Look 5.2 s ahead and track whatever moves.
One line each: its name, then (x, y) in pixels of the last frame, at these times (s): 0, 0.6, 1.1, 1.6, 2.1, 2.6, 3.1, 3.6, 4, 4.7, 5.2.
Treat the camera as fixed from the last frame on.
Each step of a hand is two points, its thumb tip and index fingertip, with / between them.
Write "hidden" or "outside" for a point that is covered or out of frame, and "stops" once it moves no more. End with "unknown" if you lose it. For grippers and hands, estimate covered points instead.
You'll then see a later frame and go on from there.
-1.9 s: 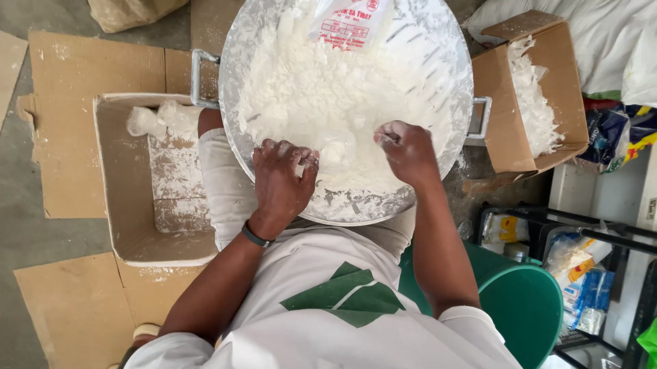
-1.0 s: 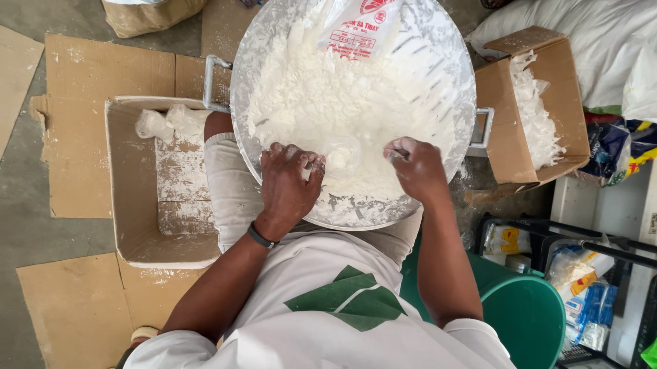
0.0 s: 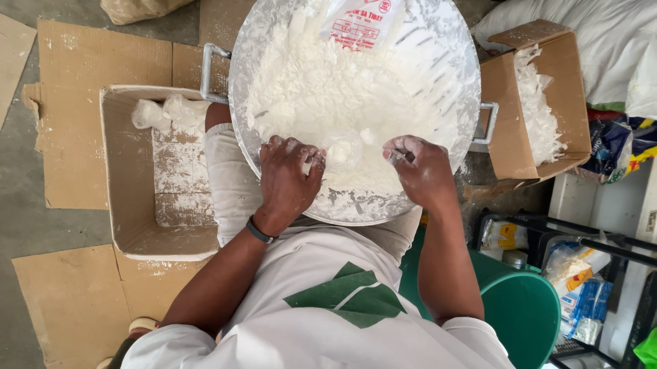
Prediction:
small spoon: (380, 145) (378, 153) (385, 156) (359, 164) (415, 134) (399, 110) (382, 89) (389, 143) (371, 103) (379, 144) (354, 98)
right hand: (389, 156)/(385, 154) (388, 161)/(385, 163) (388, 156)/(384, 155) (362, 170)/(356, 167) (417, 134)/(413, 133) (406, 114)/(402, 116) (386, 92)/(382, 95) (394, 142)/(387, 140) (374, 105)/(372, 107) (388, 148)/(381, 149) (359, 106)/(356, 107)

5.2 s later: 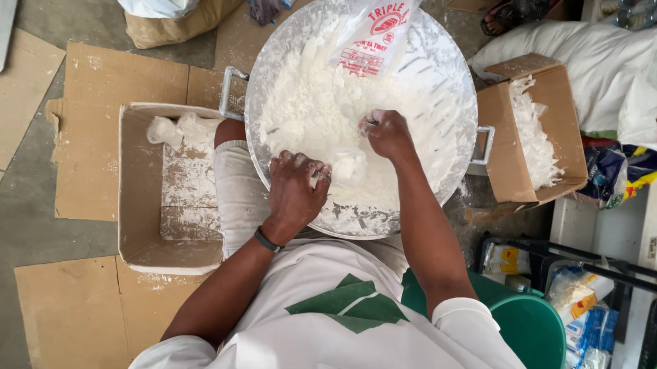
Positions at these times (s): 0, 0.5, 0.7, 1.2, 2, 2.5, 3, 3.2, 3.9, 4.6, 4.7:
small spoon: (360, 120) (379, 146) (396, 161) (359, 126) (377, 145) (366, 127) (377, 141) (357, 122) (394, 139) (370, 134) (377, 159)
right hand: (365, 127)/(362, 128) (389, 152)/(382, 152) (397, 164)/(393, 164) (364, 130)/(361, 133) (381, 149)/(377, 148) (370, 133)/(364, 134) (379, 146)/(377, 147) (360, 129)/(357, 131) (395, 143)/(391, 144) (381, 143)/(374, 145) (392, 163)/(385, 165)

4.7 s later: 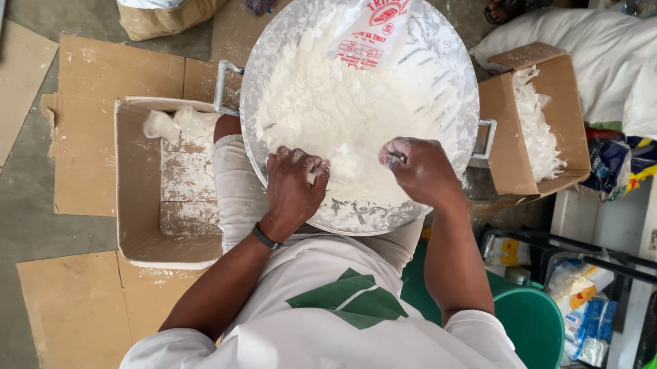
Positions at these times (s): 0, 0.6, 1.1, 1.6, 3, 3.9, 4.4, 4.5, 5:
small spoon: (374, 155) (335, 111) (394, 155) (336, 109) (388, 148) (377, 144) (386, 164) (384, 164) (361, 152)
right hand: (389, 158)/(382, 160) (339, 118)/(337, 119) (398, 156)/(394, 157) (339, 117)/(337, 117) (392, 150)/(388, 151) (380, 148)/(376, 151) (385, 171)/(386, 167) (384, 168)/(386, 168) (360, 163)/(359, 161)

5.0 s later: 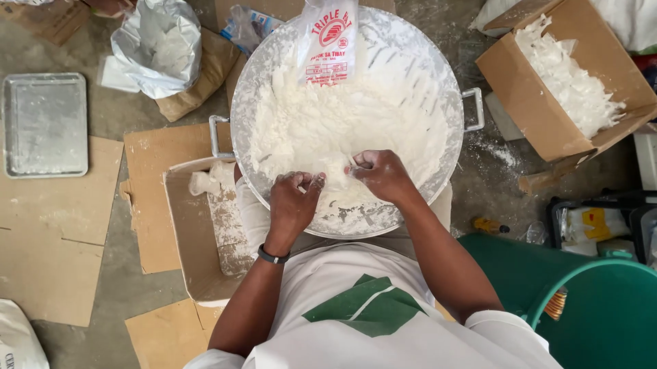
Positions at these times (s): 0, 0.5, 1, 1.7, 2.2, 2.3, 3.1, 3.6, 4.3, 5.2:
small spoon: (352, 161) (361, 160) (351, 153) (358, 149) (363, 148) (366, 145) (394, 132) (402, 128) (371, 143) (390, 137)
left hand: (322, 179)/(317, 186) (315, 175)/(311, 182) (316, 172)/(311, 179) (314, 170)/(309, 176) (330, 193)/(329, 191) (334, 196)/(329, 184) (324, 181)/(311, 169) (341, 194)/(334, 184) (320, 163)/(318, 169) (318, 176)/(313, 189)
right hand: (353, 172)/(353, 169) (363, 174)/(361, 171) (350, 163)/(353, 157) (354, 159)/(357, 155) (361, 154)/(362, 150) (361, 152)/(362, 147) (399, 136)/(393, 134) (405, 131)/(404, 128) (380, 149)/(375, 145) (391, 142)/(391, 140)

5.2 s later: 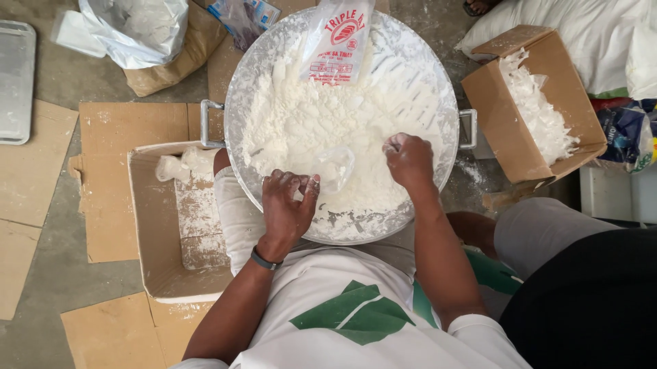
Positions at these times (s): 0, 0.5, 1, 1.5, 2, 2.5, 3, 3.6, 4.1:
small spoon: (386, 145) (369, 145) (366, 155) (378, 155) (404, 65) (386, 132) (370, 158) (380, 158) (372, 138)
left hand: (318, 177)/(311, 190) (319, 172)/(315, 186) (317, 173)/(313, 188) (310, 167)/(303, 187) (305, 169)/(299, 188) (310, 169)/(303, 184) (303, 170)/(298, 185) stops
right hand: (387, 149)/(386, 148) (383, 159)/(380, 155) (370, 169)/(371, 162) (383, 168)/(382, 165) (403, 67)/(435, 5) (388, 142)/(381, 138) (378, 169)/(373, 166) (383, 163)/(379, 160) (374, 145)/(370, 145)

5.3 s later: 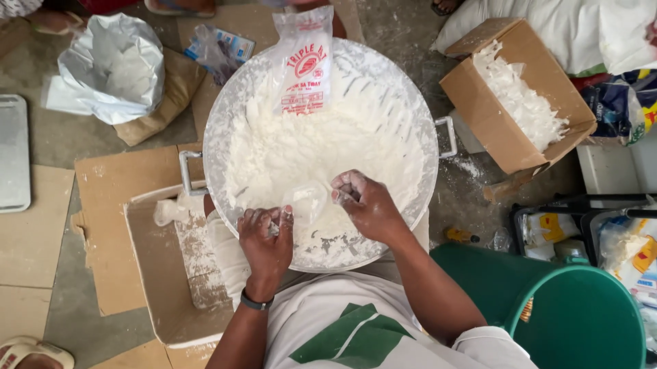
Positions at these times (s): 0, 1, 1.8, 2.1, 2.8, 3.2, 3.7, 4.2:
small spoon: (332, 188) (345, 188) (350, 185) (361, 179) (360, 177) (364, 174) (330, 138) (325, 145)
right hand: (338, 195)/(334, 188) (350, 193)/(348, 190) (353, 188)/(351, 185) (365, 184)/(363, 183) (366, 181)/(363, 181) (365, 180)/(362, 179) (331, 144)/(330, 142) (329, 153)/(324, 151)

